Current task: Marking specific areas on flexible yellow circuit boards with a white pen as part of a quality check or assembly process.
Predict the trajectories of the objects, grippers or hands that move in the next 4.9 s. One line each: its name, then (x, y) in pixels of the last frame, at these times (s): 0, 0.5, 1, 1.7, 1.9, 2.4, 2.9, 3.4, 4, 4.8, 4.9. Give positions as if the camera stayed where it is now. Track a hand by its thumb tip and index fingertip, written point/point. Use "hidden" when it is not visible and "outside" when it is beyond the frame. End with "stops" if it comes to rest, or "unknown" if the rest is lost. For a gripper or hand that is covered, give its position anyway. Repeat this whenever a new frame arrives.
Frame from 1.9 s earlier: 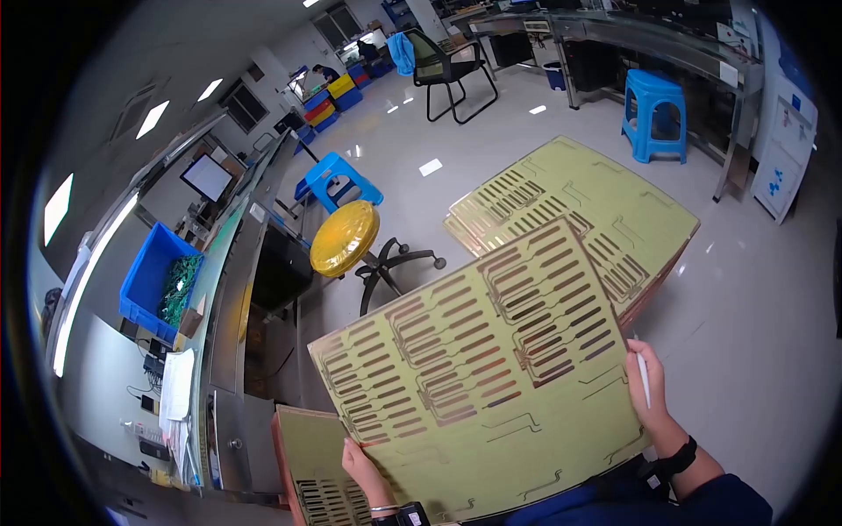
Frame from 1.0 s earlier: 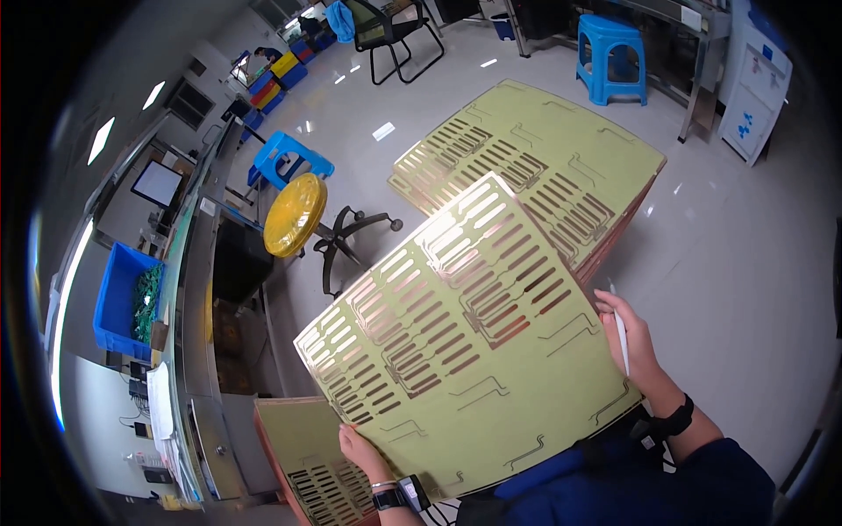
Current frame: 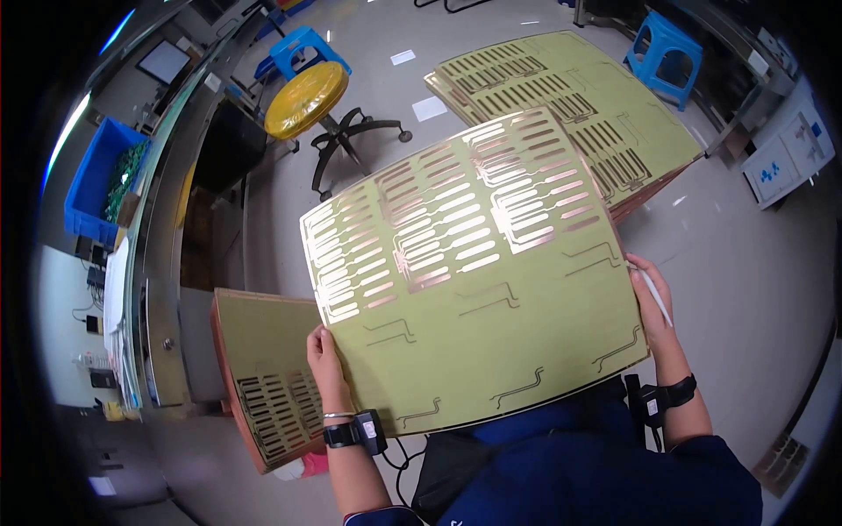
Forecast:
yellow-green circuit board with copper traces: (471, 263) (475, 256) (490, 244) (482, 231) (465, 237) (468, 237) (479, 227) (486, 192) (492, 111) (530, 217) (530, 216)
white pen: (654, 292) (671, 276) (677, 272) (683, 258) (683, 219) (675, 189) (679, 192) (710, 193) (695, 247) (697, 301) (698, 302)
left hand: (320, 331)/(329, 325) (333, 346)/(345, 340) (343, 327)/(356, 324) (335, 328)/(354, 324) (329, 331)/(348, 325) (326, 333)/(343, 327) (363, 354)/(366, 349) (262, 322)/(285, 305) (411, 256)/(404, 224) (397, 269)/(411, 258) (375, 270)/(381, 254)
right hand: (634, 271)/(624, 259) (649, 257)/(642, 237) (659, 247)/(652, 229) (668, 232)/(664, 213) (667, 192)/(664, 172) (646, 156)/(638, 155) (648, 160)/(640, 161) (678, 160)/(664, 151) (678, 204)/(662, 182) (676, 279)/(665, 274) (677, 279)/(664, 274)

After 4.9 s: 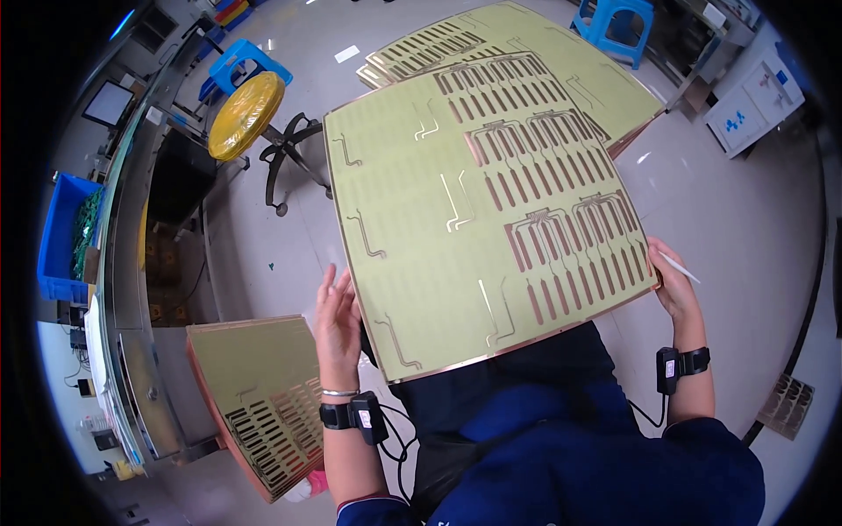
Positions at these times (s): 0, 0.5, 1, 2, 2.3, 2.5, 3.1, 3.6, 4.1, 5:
yellow-green circuit board with copper traces: (484, 200) (481, 199) (476, 191) (478, 201) (462, 192) (458, 190) (471, 80) (510, 152) (515, 170) (498, 171)
white pen: (676, 266) (676, 264) (674, 263) (679, 199) (676, 199) (680, 199) (699, 192) (715, 187) (700, 226) (672, 278)
left hand: (329, 286)/(334, 266) (360, 314)/(386, 308) (359, 325)/(381, 322) (320, 325)/(332, 316) (271, 290)/(281, 275) (278, 262)/(288, 243) (220, 180)/(200, 151) (353, 245)/(364, 240) (373, 294)/(383, 281) (357, 269)/(365, 262)
right hand: (651, 245)/(637, 240) (653, 244)/(638, 232) (646, 240)/(632, 236) (651, 162)/(642, 162) (651, 160)/(639, 159) (651, 155)/(638, 153) (745, 67)/(720, 34) (705, 148)/(661, 120) (671, 189)/(645, 182) (645, 245)/(634, 229)

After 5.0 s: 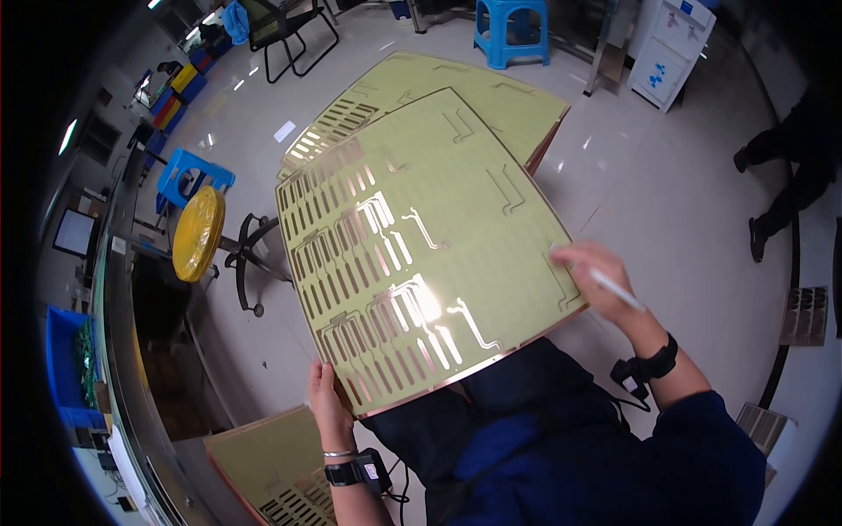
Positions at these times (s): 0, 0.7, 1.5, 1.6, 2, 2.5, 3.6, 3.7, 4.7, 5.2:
yellow-green circuit board with copper traces: (424, 234) (423, 236) (420, 231) (418, 231) (419, 231) (398, 255) (423, 231) stops
white pen: (612, 287) (590, 300) (574, 337) (574, 334) (575, 332) (555, 332) (550, 346) (547, 345) (544, 321) (547, 300)
left hand: (326, 364)/(332, 355) (320, 371)/(324, 360) (326, 372)/(326, 369) (327, 371)/(328, 370) (328, 369)/(327, 367) (351, 354)/(356, 361) (333, 365)/(335, 361) stops
right hand: (572, 266)/(558, 252) (554, 299)/(551, 286) (549, 327)/(548, 323) (549, 324)/(549, 322) (548, 318)/(548, 318) (535, 330)/(523, 323) (521, 342)/(512, 338) (520, 340)/(512, 336) (518, 314)/(510, 306) (519, 296)/(514, 287)

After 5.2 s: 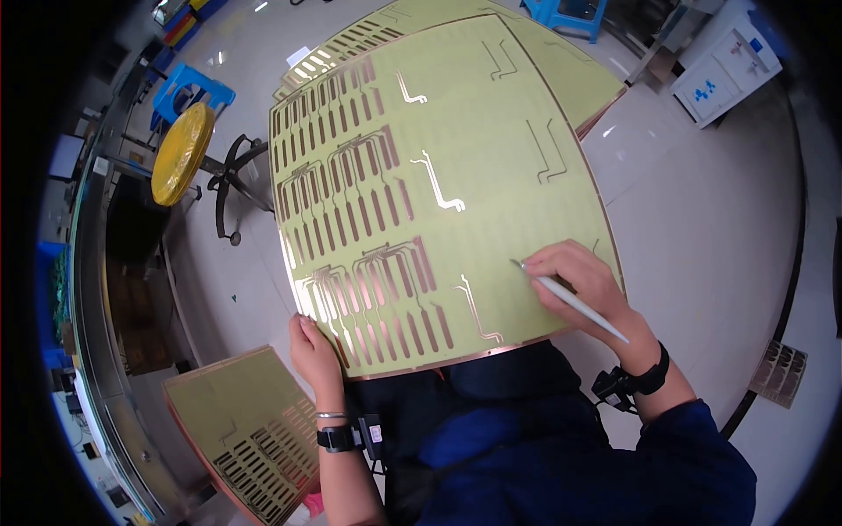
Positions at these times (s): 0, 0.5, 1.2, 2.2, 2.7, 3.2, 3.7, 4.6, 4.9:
yellow-green circuit board with copper traces: (432, 181) (432, 181) (433, 181) (432, 181) (422, 194) (424, 188) (424, 190) (439, 234) (438, 229)
white pen: (571, 300) (570, 289) (532, 297) (462, 443) (490, 375) (489, 372) (535, 286) (514, 314) (507, 335)
left hand: (305, 319)/(305, 313) (304, 319)/(303, 314) (308, 319)/(307, 313) (307, 317)/(308, 310) (326, 339)/(315, 313) (428, 395)/(422, 383) (320, 351)/(331, 356) (302, 364)/(317, 377) (308, 361)/(324, 372)
right hand: (539, 286)/(538, 276) (540, 272)/(539, 261) (500, 284)/(497, 275) (447, 436)/(430, 430) (438, 388)/(430, 381) (445, 393)/(444, 384) (483, 306)/(479, 299) (482, 311)/(472, 294) (481, 319)/(475, 312)

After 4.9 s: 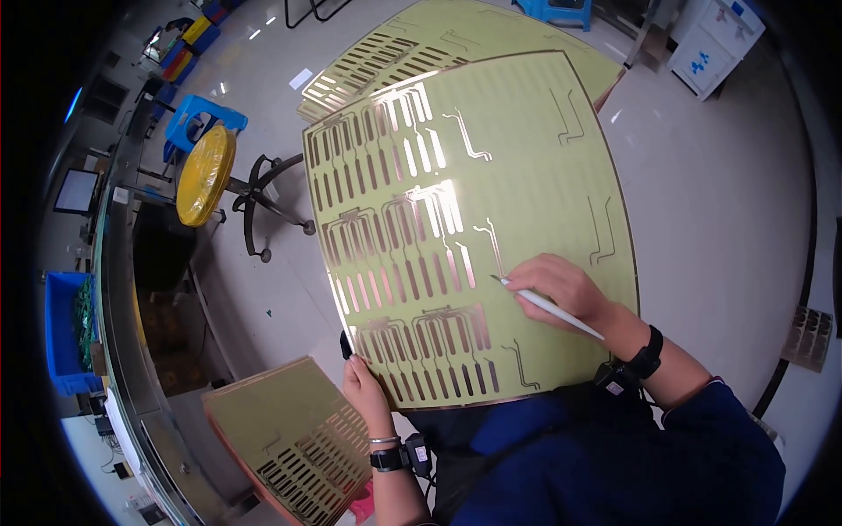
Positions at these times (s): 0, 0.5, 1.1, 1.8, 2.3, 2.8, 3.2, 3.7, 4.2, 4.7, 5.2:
white pen: (549, 306) (546, 312) (548, 308) (534, 273) (557, 242) (555, 240) (553, 239) (542, 235) (541, 231) (496, 238) (498, 234)
right hand: (522, 295)/(517, 287) (525, 299)/(516, 295) (524, 295)/(517, 292) (509, 264)/(502, 255) (528, 236)/(523, 225) unknown

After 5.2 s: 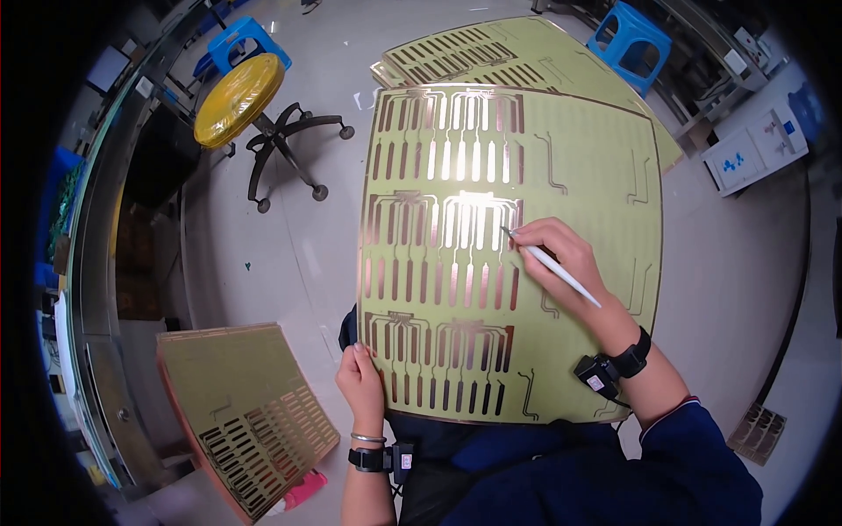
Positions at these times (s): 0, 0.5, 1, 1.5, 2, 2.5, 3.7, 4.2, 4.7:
white pen: (553, 266) (554, 263) (556, 264) (557, 261) (555, 267) (556, 264) (539, 261) stops
right hand: (529, 252)/(524, 241) (532, 249)/(526, 239) (532, 250)/(525, 241) (532, 248)/(526, 239) (530, 251)/(525, 242) (526, 247)/(522, 241) (512, 246)/(510, 238) stops

